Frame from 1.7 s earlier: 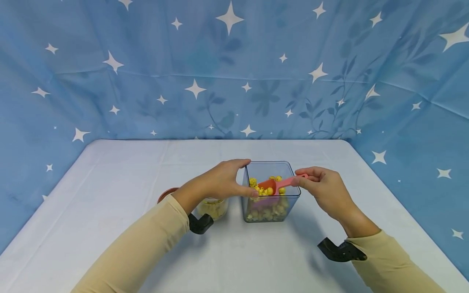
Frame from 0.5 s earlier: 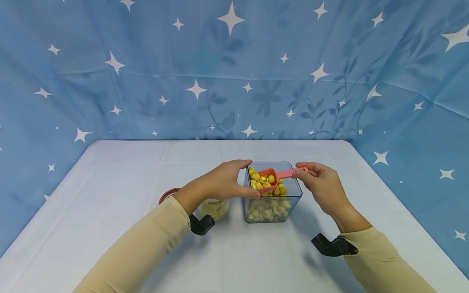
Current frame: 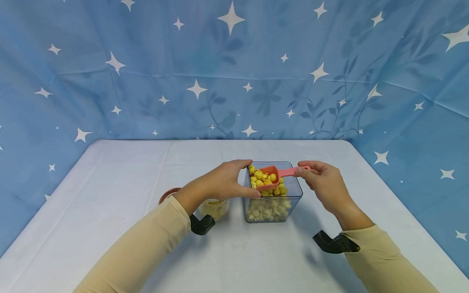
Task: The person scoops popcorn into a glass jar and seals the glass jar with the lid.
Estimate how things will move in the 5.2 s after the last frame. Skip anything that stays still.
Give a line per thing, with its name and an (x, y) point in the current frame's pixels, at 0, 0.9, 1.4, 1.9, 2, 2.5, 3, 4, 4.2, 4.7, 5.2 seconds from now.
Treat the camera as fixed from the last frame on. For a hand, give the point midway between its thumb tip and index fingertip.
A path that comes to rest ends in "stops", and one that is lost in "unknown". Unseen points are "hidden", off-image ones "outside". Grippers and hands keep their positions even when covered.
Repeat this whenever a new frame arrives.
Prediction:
pink plastic scoop: (274, 175) (275, 171) (275, 170) (278, 170) (277, 171) (279, 170) (283, 171) (282, 171) (279, 172) (281, 171) (287, 166)
right hand: (301, 167) (302, 163) (303, 163) (304, 162) (303, 162) (304, 163) (309, 165) (306, 163) (304, 164) (307, 165) (313, 161)

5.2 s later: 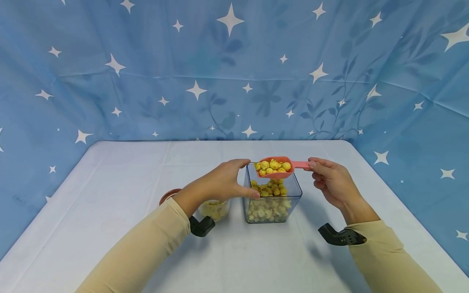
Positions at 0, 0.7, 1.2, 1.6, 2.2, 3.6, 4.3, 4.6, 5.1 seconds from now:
pink plastic scoop: (287, 166) (271, 164) (253, 169) (244, 171) (251, 169) (272, 188) (270, 194) stops
left hand: (259, 177) (227, 177) (214, 189) stops
right hand: (312, 161) (299, 156) (283, 157) (271, 156) (278, 154) (299, 175) (301, 163) (272, 167) (222, 185)

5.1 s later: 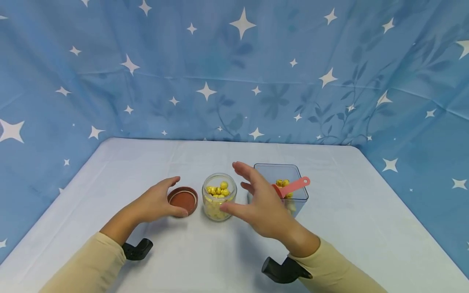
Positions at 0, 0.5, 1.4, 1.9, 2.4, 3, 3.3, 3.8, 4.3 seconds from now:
round brown jar lid: (182, 201) (183, 201) (186, 189) (205, 179) (223, 182) (225, 184) (224, 185) (218, 184) (217, 185)
left hand: (187, 195) (187, 201) (191, 187) (217, 178) (234, 183) (236, 188) (236, 187) (215, 183) (221, 196)

